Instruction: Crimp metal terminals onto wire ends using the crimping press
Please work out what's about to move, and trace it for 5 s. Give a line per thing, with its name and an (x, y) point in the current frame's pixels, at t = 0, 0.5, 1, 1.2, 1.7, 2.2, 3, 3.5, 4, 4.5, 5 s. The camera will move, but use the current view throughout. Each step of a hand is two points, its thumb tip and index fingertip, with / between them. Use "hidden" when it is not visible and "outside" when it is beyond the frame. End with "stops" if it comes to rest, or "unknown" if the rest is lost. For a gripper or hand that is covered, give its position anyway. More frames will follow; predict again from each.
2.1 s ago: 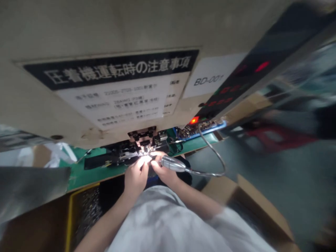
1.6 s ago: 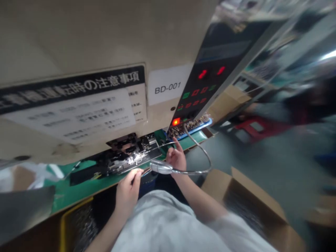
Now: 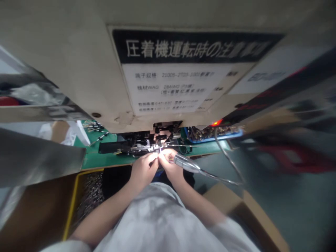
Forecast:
left hand: (156, 158)/(160, 158) (154, 157)/(158, 154) (154, 157)/(157, 153) (154, 158)/(158, 153) (154, 157)/(157, 151) (154, 156)/(158, 151) (156, 157)/(160, 154) stops

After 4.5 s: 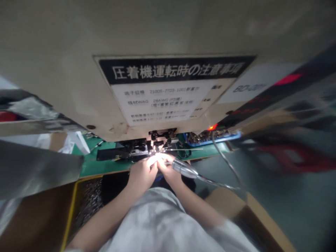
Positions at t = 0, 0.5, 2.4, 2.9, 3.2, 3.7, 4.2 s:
short black multi-wire cable: hidden hidden hidden (100, 159) (119, 182) (145, 174) (151, 169)
left hand: (155, 162)/(159, 159) (153, 161)/(157, 160) (101, 152)/(105, 143) (98, 160)/(102, 158) (113, 185)/(120, 187) (145, 181)/(149, 173) (152, 172)/(152, 177)

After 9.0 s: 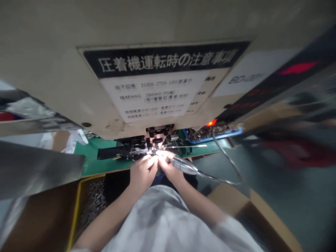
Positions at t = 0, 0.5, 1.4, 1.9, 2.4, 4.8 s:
right hand: (158, 157)/(157, 152) (157, 157)/(157, 154) (156, 157)/(155, 151) (156, 157)/(157, 152) (158, 157)/(157, 152) (235, 106)/(234, 109)

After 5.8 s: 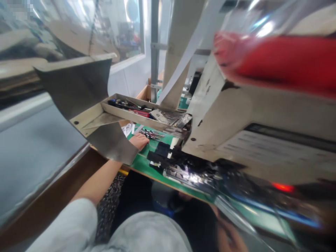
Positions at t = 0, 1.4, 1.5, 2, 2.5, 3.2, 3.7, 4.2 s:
left hand: (146, 145)/(148, 146) (191, 195)/(194, 195) (190, 194)/(192, 193) (190, 193)/(192, 197) (190, 192)/(193, 194) (190, 190)/(193, 191) (188, 193)/(190, 198) (193, 194)/(190, 200)

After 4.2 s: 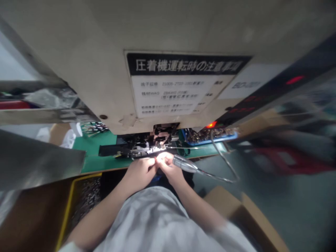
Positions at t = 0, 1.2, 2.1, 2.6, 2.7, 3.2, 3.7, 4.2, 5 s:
left hand: (157, 163)/(157, 169) (155, 160)/(159, 158) (158, 161)/(158, 164) (158, 161)/(159, 166) (157, 161)/(159, 165) (155, 161)/(158, 162) (154, 160)/(157, 161) (153, 160)/(156, 161) (155, 159)/(159, 157)
right hand: (157, 159)/(157, 160) (158, 156)/(156, 151) (160, 157)/(159, 158) (160, 157)/(160, 158) (160, 157)/(159, 156) (157, 157)/(156, 151) stops

